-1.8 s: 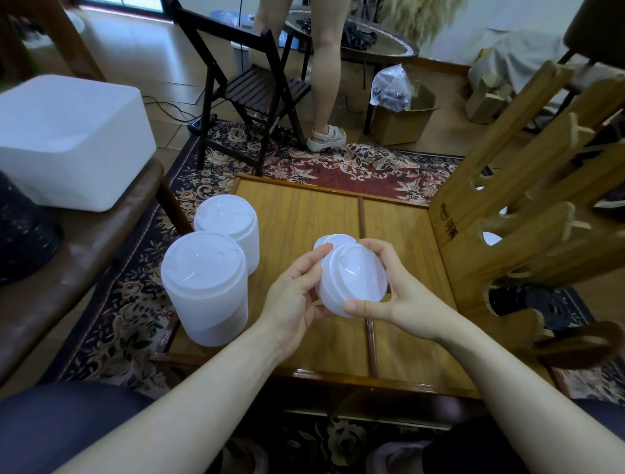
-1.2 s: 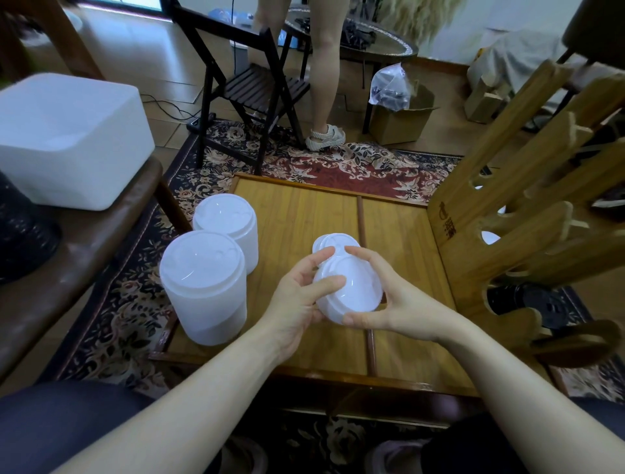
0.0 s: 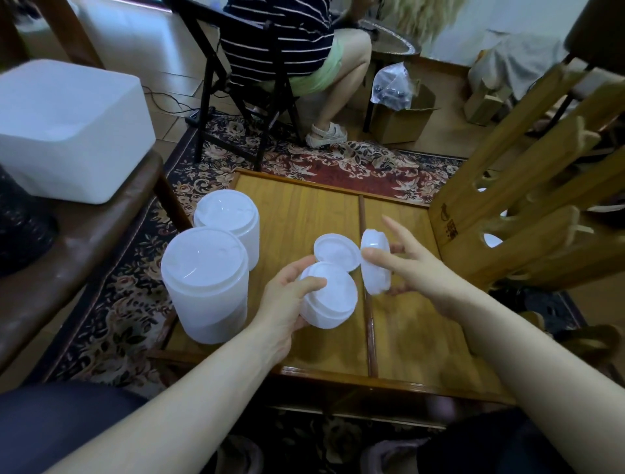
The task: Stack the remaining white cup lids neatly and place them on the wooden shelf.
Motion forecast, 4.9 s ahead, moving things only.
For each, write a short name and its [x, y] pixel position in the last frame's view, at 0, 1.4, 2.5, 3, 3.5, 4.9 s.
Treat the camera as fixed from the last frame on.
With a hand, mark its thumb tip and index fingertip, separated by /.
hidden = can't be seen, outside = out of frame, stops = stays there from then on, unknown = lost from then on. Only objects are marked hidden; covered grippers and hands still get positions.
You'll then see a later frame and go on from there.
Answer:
short stack of white cup lids: [327, 295] [348, 296] [324, 298] [314, 303] [321, 297] [343, 300]
single white cup lid: [337, 251] [337, 251] [337, 251] [340, 255] [374, 260] [356, 289]
left hand: [325, 277]/[320, 254] [332, 257]/[352, 263] [320, 281]/[318, 260] [311, 285]/[308, 264] [318, 276]/[311, 261] [336, 268]/[338, 262]
right hand: [362, 250]/[374, 217] [356, 321]/[341, 257] [367, 262]/[356, 247] [351, 277]/[350, 274] [391, 245]/[379, 245] [340, 313]/[339, 254]

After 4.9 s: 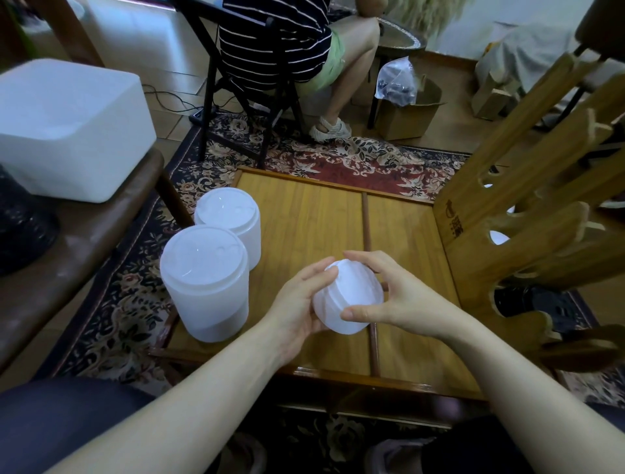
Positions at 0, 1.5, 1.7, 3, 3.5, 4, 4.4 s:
short stack of white cup lids: [344, 298] [359, 269] [355, 267] [222, 188] [227, 196] [226, 197] [223, 192]
left hand: [337, 266]/[340, 260] [344, 249]/[336, 239] [335, 242]/[331, 234] [190, 156]/[198, 166] [196, 169]/[202, 173] [196, 169]/[204, 181] [198, 158]/[192, 182]
right hand: [341, 312]/[340, 252] [386, 264]/[377, 259] [383, 269]/[375, 258] [243, 171]/[248, 176] [249, 183]/[253, 188] [249, 184]/[250, 189] [246, 178]/[248, 183]

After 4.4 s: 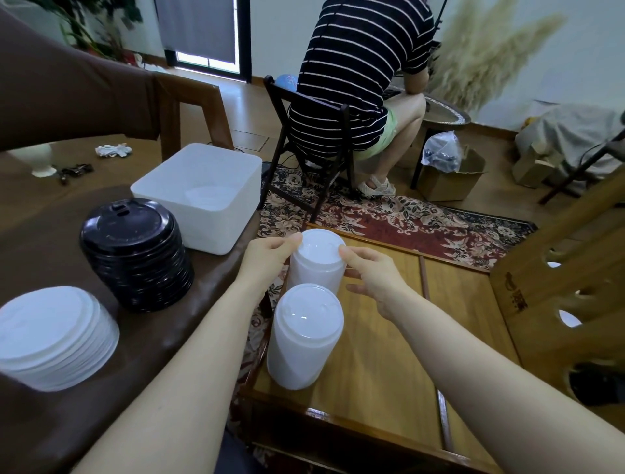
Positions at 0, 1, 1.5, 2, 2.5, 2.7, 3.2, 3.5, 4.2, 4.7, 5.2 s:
short stack of white cup lids: [319, 255] [329, 227] [316, 248] [317, 256] [317, 255] [319, 258] [316, 258] [315, 258] [321, 258] stops
left hand: [307, 227]/[294, 243] [306, 223]/[308, 217] [306, 295]/[307, 254] [308, 296]/[308, 256] [308, 297]/[307, 257] [310, 296]/[307, 256] [312, 295]/[309, 257] [311, 293]/[312, 258] [310, 247]/[318, 241] [306, 233]/[303, 217] [296, 272]/[292, 255]
right hand: [340, 245]/[339, 248] [319, 258]/[333, 194] [313, 283]/[315, 222] [313, 292]/[310, 229] [311, 291]/[318, 232] [324, 295]/[308, 230] [315, 292]/[317, 239] [310, 295]/[316, 238] [338, 257]/[331, 244] [342, 248]/[342, 237] [341, 270]/[347, 258]

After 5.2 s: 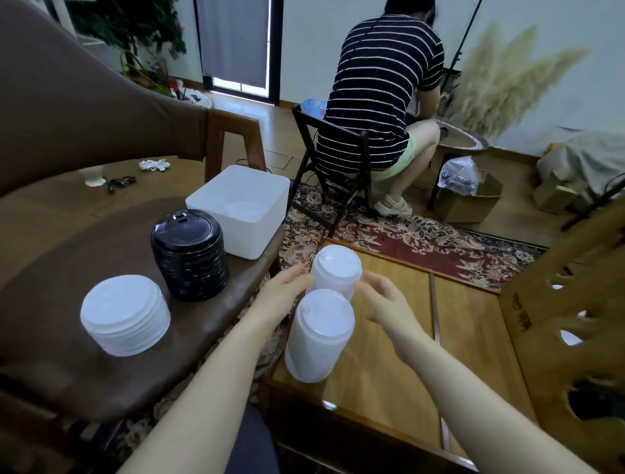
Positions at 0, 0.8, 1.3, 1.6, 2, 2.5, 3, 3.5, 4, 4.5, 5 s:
stack of white cup lids: [323, 323] [325, 322] [345, 327] [366, 333] [375, 336] [371, 334] [384, 327] [529, 298] outside outside outside
stack of white cup lids: [312, 359] [315, 360] [336, 364] [354, 372] [359, 374] [357, 377] [353, 355] stops
left hand: [315, 277]/[312, 263] [302, 297]/[312, 302] [330, 313]/[330, 310] [353, 324]/[352, 317] [363, 322]/[366, 320] [368, 333]/[356, 316] [382, 324]/[365, 300] [531, 294]/[523, 260] outside outside outside
right hand: [354, 277]/[359, 268] [347, 323]/[330, 319] [367, 329]/[348, 326] [393, 340]/[369, 334] [402, 341]/[377, 335] [397, 337]/[386, 335] [416, 336]/[413, 313] [572, 309]/[578, 280] outside outside outside

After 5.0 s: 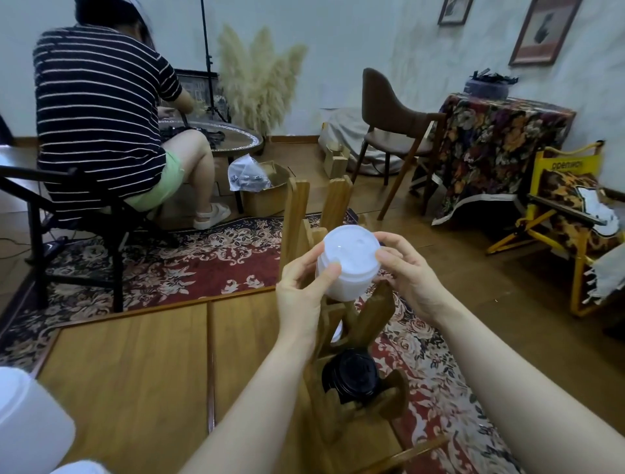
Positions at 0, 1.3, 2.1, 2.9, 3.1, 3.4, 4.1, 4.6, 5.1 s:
stack of white cup lids: [349, 262] [334, 309] [337, 319] stops
stack of white cup lids: [80, 468] [80, 468] [80, 468] outside outside outside [292, 288] [358, 257] [345, 285]
left hand: [341, 262]/[325, 243] [304, 285]/[320, 292] [294, 309]/[292, 287] outside outside outside [258, 286]/[256, 257] [344, 251]/[337, 232] [330, 280]/[325, 262]
right hand: [373, 254]/[367, 240] [379, 267]/[348, 286] [350, 290]/[345, 263] outside/[119, 452] outside outside [319, 287]/[321, 256] [378, 253]/[376, 232] [365, 283]/[361, 265]

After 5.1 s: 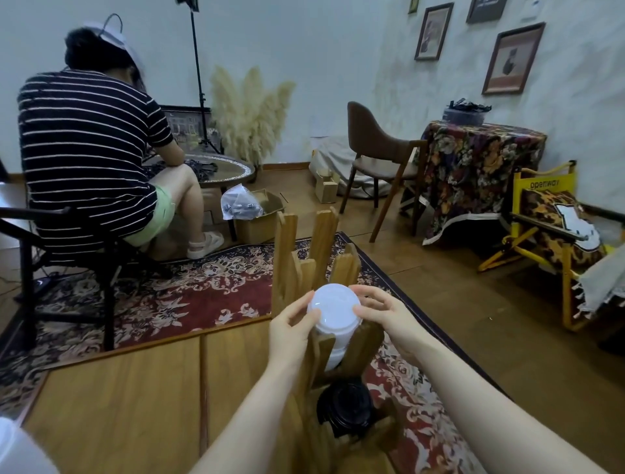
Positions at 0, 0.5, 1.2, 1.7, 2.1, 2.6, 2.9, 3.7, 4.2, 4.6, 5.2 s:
stack of white cup lids: [334, 314] [335, 317] [338, 316] [333, 319] [333, 319] [332, 319] [333, 318] [346, 305] [346, 305] [346, 305] hidden
tall stack of white cup lids: [19, 450] [19, 450] [19, 450] [19, 450] [19, 450] [19, 450] [19, 450] [19, 450] outside outside outside
left hand: [319, 310]/[314, 292] [323, 319]/[315, 298] [311, 330]/[302, 301] [322, 335]/[315, 306] [318, 328]/[318, 314] [318, 340]/[314, 312] [309, 340]/[304, 305] outside outside outside outside
right hand: [354, 311]/[349, 293] [347, 316]/[348, 298] [349, 316]/[351, 289] [345, 313]/[343, 296] [350, 313]/[343, 302] [345, 321]/[338, 307] [338, 321]/[330, 302] outside/[20, 455] outside/[7, 417] outside/[5, 422] outside

